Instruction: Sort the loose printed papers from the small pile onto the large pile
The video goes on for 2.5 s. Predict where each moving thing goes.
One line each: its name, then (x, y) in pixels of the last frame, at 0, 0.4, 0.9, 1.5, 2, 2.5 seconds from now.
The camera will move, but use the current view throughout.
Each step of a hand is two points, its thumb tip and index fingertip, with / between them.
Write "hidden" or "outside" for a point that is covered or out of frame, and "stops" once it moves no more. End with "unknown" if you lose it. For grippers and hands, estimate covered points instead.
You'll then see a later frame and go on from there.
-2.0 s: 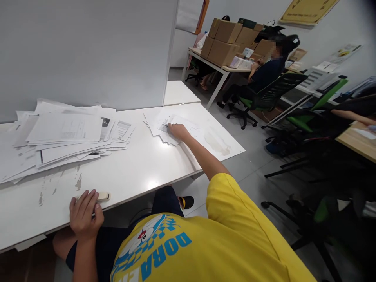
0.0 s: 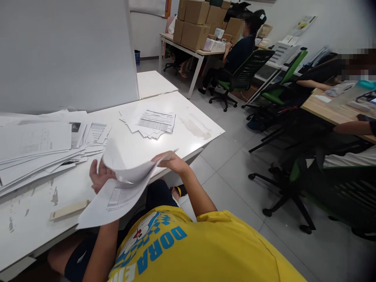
white sheets with faint writing: (122, 184) (129, 173) (125, 167) (124, 181) (122, 181) (131, 187)
left hand: (93, 178)/(96, 162) (80, 190)/(81, 169) (79, 179)/(92, 172) (105, 186)/(89, 184) (104, 185)/(91, 180) (82, 209)/(71, 195)
right hand: (156, 166)/(152, 164) (147, 161)/(148, 160) (149, 160)/(149, 149) (149, 160)/(147, 156) (150, 160)/(147, 159) (152, 180)/(149, 176)

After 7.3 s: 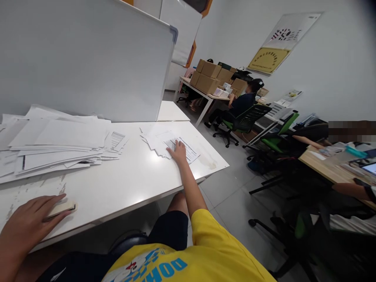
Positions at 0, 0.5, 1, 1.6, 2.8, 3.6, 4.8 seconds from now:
printed form sheets with table: (183, 150) (178, 143) (165, 150) (148, 177) (140, 175) (133, 203) (117, 205)
right hand: (169, 147)/(176, 140) (175, 145)/(179, 139) (173, 158)/(172, 153) (146, 191)/(139, 178) (166, 175)/(163, 170) (155, 192)/(151, 189) (139, 201)/(136, 197)

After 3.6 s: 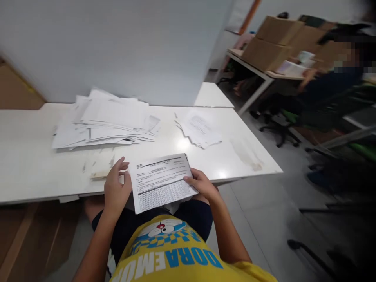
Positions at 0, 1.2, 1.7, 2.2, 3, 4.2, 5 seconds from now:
printed form sheets with table: (163, 182) (150, 180) (151, 181) (148, 182) (161, 150) (115, 119) (115, 119)
white sheets with short printed text: (200, 129) (200, 129) (200, 129) (200, 129) (200, 129) (209, 126) (206, 129)
left hand: (126, 173)/(123, 159) (112, 186)/(116, 172) (113, 185)/(117, 172) (113, 184)/(117, 172) (116, 184)/(112, 168) (115, 180)/(109, 165) (116, 180)/(109, 166)
right hand: (183, 177)/(179, 173) (167, 181)/(165, 177) (168, 181)/(166, 177) (165, 181)/(163, 179) (176, 158)/(174, 155) (200, 134)/(206, 135) (197, 138)/(200, 136)

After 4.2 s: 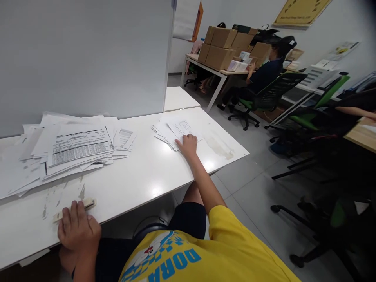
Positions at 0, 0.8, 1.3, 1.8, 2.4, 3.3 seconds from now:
white sheets with short printed text: (183, 131) (180, 134) (180, 133) (157, 174) (153, 183) (150, 186)
left hand: (91, 216)/(78, 201) (92, 215)/(79, 202) (94, 215)/(80, 201) (108, 199)/(106, 186) (127, 186)/(124, 180) (128, 182)/(122, 165)
right hand: (176, 140)/(182, 139) (174, 144)/(177, 141) (175, 143)/(176, 143) (175, 178)/(166, 178) (179, 183)/(170, 176) (173, 180)/(175, 163)

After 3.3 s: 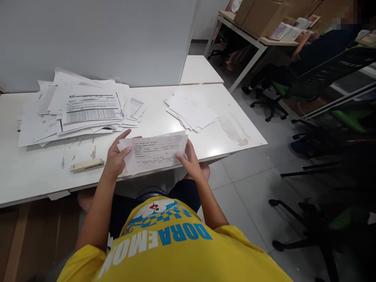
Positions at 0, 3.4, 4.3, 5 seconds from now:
white sheets with short printed text: (154, 153) (121, 111) (84, 100) (84, 100)
cream stapler: (87, 165) (95, 160) (93, 160) (92, 160)
left hand: (133, 147)/(128, 131) (103, 158)/(95, 145) (98, 159)/(92, 151) (97, 160)/(91, 152)
right hand: (177, 154)/(182, 138) (150, 114)/(145, 111) (204, 123)/(203, 127) (198, 119)/(205, 120)

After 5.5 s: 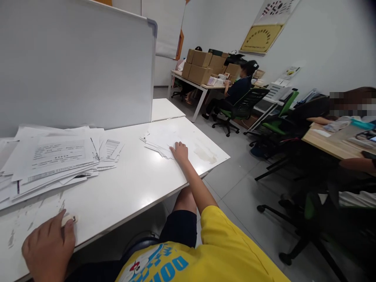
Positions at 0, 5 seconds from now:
mostly blank white sheets: (170, 142) (190, 166)
right hand: (171, 146)/(175, 144) (190, 184)/(187, 170)

